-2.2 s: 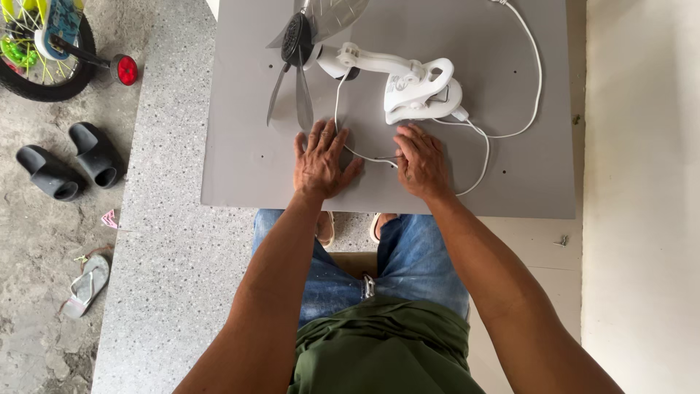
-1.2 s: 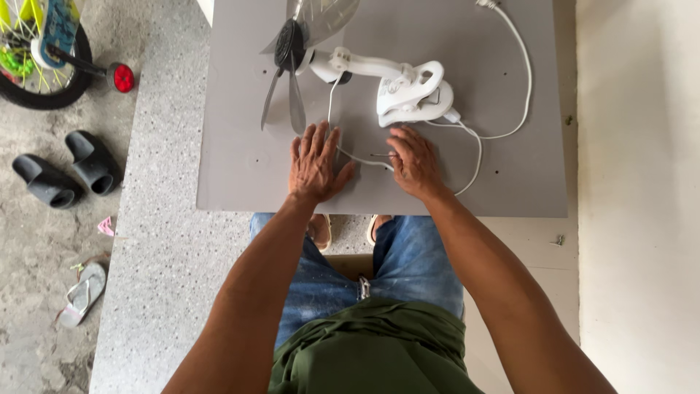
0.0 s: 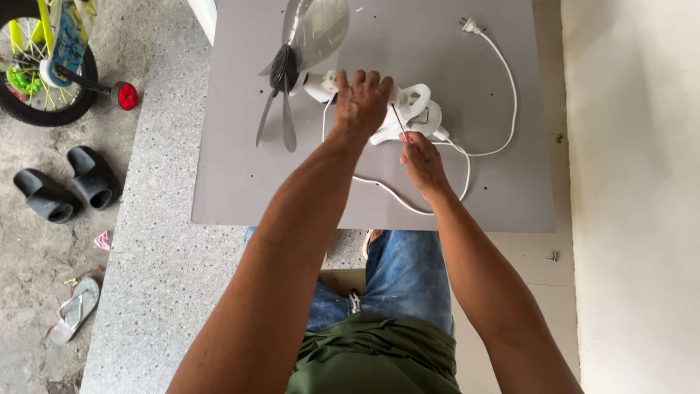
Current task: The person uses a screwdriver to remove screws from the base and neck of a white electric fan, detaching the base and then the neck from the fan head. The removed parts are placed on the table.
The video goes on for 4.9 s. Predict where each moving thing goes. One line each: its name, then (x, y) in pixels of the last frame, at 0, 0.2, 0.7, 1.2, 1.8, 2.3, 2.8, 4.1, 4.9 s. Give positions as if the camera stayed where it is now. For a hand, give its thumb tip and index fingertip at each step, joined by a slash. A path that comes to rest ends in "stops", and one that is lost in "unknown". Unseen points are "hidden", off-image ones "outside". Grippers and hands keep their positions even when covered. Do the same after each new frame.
fan head with white neck and cord: (313, 83) (309, 104) (310, 105) (310, 106) (311, 108) (309, 112) (312, 115) (309, 113) (298, 106)
white clip base of the fan: (409, 114) (410, 109) (407, 111) (409, 112) (408, 112) (409, 107) (409, 107) (403, 105) (390, 108)
left hand: (378, 96)/(387, 84) (377, 102)/(384, 86) (377, 107)/(381, 87) (378, 108)/(381, 87) (378, 108)/(382, 89) (377, 106)/(381, 85) (378, 107)/(382, 86) (379, 94)/(382, 76) (345, 97)/(343, 94)
right hand: (406, 141)/(399, 138) (402, 143)/(397, 140) (402, 136)/(390, 143) (402, 138)/(390, 143) (405, 138)/(391, 140) (391, 135)/(397, 128) (393, 132)/(398, 137) (404, 131)/(399, 131) (402, 127)/(400, 126)

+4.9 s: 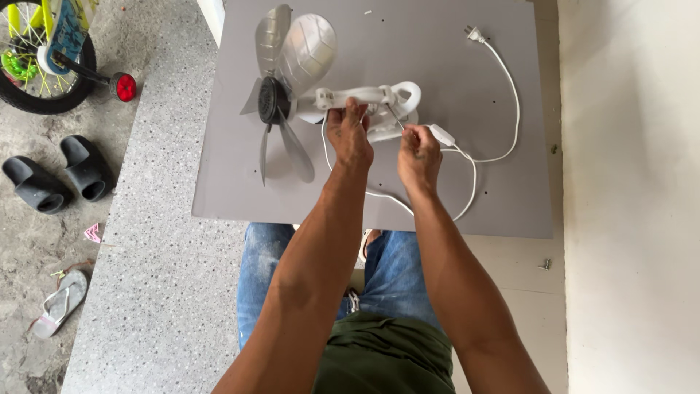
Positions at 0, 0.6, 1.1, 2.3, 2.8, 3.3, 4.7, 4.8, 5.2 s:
orange-handled screwdriver: (404, 128) (398, 134) (395, 137) (393, 145) (395, 148) (396, 143) stops
fan head with white neck and cord: (304, 106) (307, 113) (307, 112) (306, 113) (307, 114) (309, 114) (309, 108) (308, 108) (320, 106)
left hand: (352, 99)/(349, 97) (359, 106)/(344, 104) (359, 104)/(343, 100) (360, 107)/(345, 104) (361, 109)/(349, 105) (361, 107)/(356, 103) (368, 112)/(364, 107) (364, 117)/(357, 112) (368, 135)/(370, 136)
right hand: (407, 131)/(405, 129) (403, 138)/(398, 139) (397, 140)/(394, 144) (398, 142)/(387, 151) (396, 142)/(384, 148) (398, 140)/(388, 147) stops

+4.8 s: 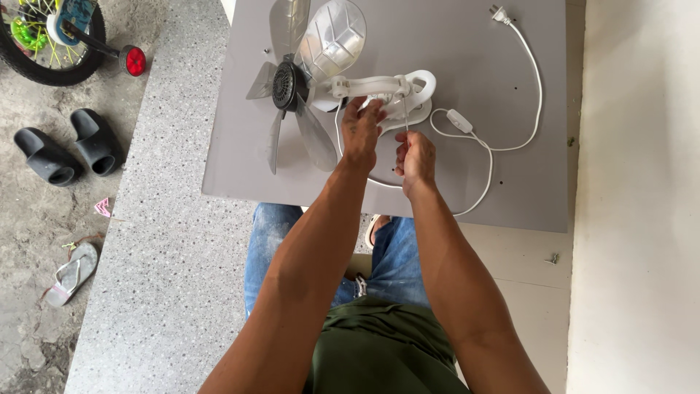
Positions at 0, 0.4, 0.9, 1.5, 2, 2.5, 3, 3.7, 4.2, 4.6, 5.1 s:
orange-handled screwdriver: (407, 130) (409, 130) (431, 107) (427, 111) (452, 95) (454, 80) (441, 98) (423, 111) (436, 112) (420, 117) (432, 100)
fan head with white neck and cord: (318, 93) (330, 91) (316, 102) (324, 91) (320, 84) (319, 87) (326, 88) (325, 86) (323, 81) (321, 80) (330, 73)
white clip base of the fan: (408, 102) (408, 102) (411, 105) (406, 93) (396, 81) (411, 87) (411, 112) (408, 114) (407, 112) stops
left hand: (376, 104)/(369, 98) (379, 122)/(381, 123) (383, 77)/(382, 91) (394, 109)/(392, 101) (388, 90)/(376, 102) (388, 70)/(380, 77) (390, 119)/(384, 117) (384, 125)/(383, 118) (379, 125)/(377, 119) (378, 121)/(375, 114) (398, 111)/(395, 107)
right hand: (411, 134)/(399, 140) (408, 134)/(402, 137) (416, 114)/(420, 115) (429, 115)/(431, 109) (445, 86)/(445, 92) (456, 69)/(448, 80) (438, 82)/(442, 98) (416, 101)/(422, 108) (437, 98)/(434, 105) (413, 111)/(416, 114) (422, 86)/(431, 100)

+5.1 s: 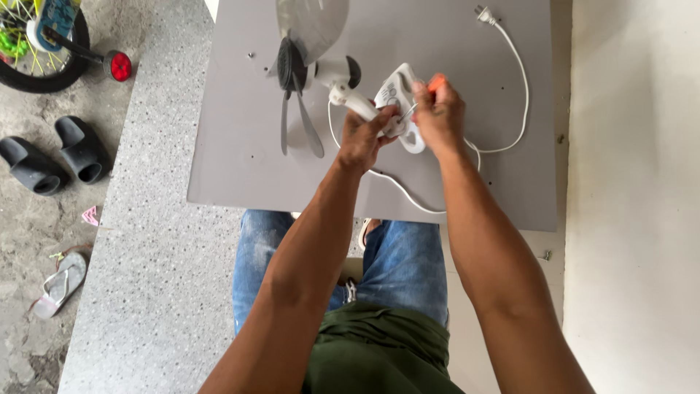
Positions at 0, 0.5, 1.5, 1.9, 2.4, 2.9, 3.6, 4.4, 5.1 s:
orange-handled screwdriver: (424, 97) (435, 81) (449, 51) (430, 51) (351, 102) (364, 76) (333, 105) (385, 100) (310, 101)
fan head with white neck and cord: (322, 72) (332, 77) (332, 62) (311, 58) (307, 64) (319, 78) (309, 84) (358, 70) (358, 58)
white clip base of the fan: (401, 106) (409, 105) (417, 111) (416, 122) stops
long metal screw: hidden (388, 127) (394, 110) (380, 115) hidden hidden hidden hidden hidden
left hand: (391, 109)/(388, 106) (401, 131)/(386, 102) (396, 115)/(397, 104) (377, 119)/(383, 110) (320, 123)/(323, 130) (305, 123)/(299, 126) (315, 135)/(305, 114) (283, 105)/(276, 104) (265, 92)/(254, 89)
right hand: (414, 84)/(423, 98) (429, 65)/(429, 84) (447, 37)/(445, 46) (422, 55)/(429, 47) (345, 111)/(352, 101) (358, 82)/(365, 77) (317, 120)/(337, 110) (360, 100)/(385, 103) (298, 98)/(309, 102)

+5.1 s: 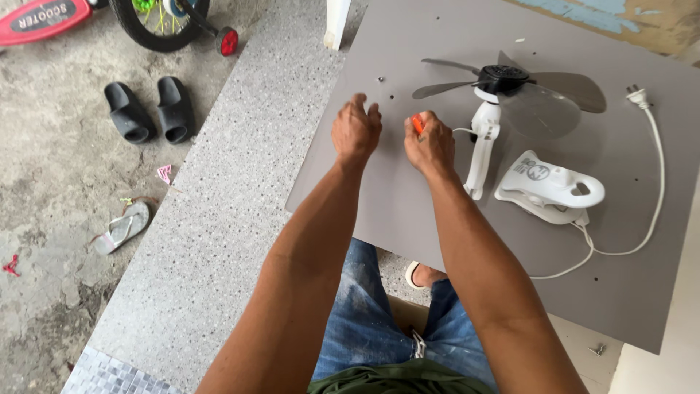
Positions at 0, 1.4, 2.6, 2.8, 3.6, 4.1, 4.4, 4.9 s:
orange-handled screwdriver: (418, 126) (474, 170) (600, 193) (608, 192) (597, 206) (593, 199) (575, 204) (628, 193)
white clip base of the fan: (548, 189) (548, 189) (572, 181) (576, 184) (604, 179) (612, 185) (585, 186) (582, 178)
left hand: (375, 105)/(363, 98) (421, 156)/(419, 134) (521, 185)/(526, 137) (519, 183)/(542, 118) (574, 165)/(546, 152) (553, 135)/(555, 144) (535, 128)/(525, 161) (533, 184)/(532, 143)
right hand: (408, 120)/(415, 126) (459, 162)/(463, 168) (589, 183)/(580, 192) (595, 186)/(586, 194) (597, 188)/(587, 190) (565, 186)/(571, 183) (552, 197)/(557, 200) (622, 180)/(611, 182)

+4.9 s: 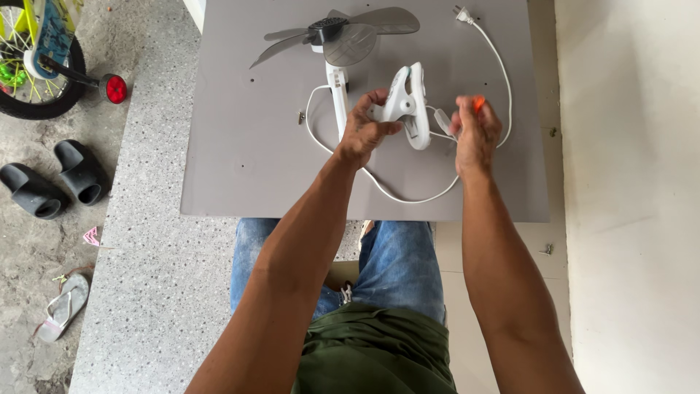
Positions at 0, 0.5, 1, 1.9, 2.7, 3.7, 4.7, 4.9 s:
orange-handled screwdriver: (474, 109) (442, 103) (438, 102) (424, 114) stops
white clip base of the fan: (407, 106) (399, 112) stops
left hand: (401, 129)/(390, 95) (395, 135)/(385, 98) (395, 136)/(382, 100) stops
right hand: (464, 100)/(459, 105) (440, 87)/(441, 98) (432, 90)/(435, 100) (425, 109)/(432, 116) (421, 121)/(423, 125) (422, 125)/(429, 116) (423, 123)/(426, 111) (419, 111)/(426, 108)

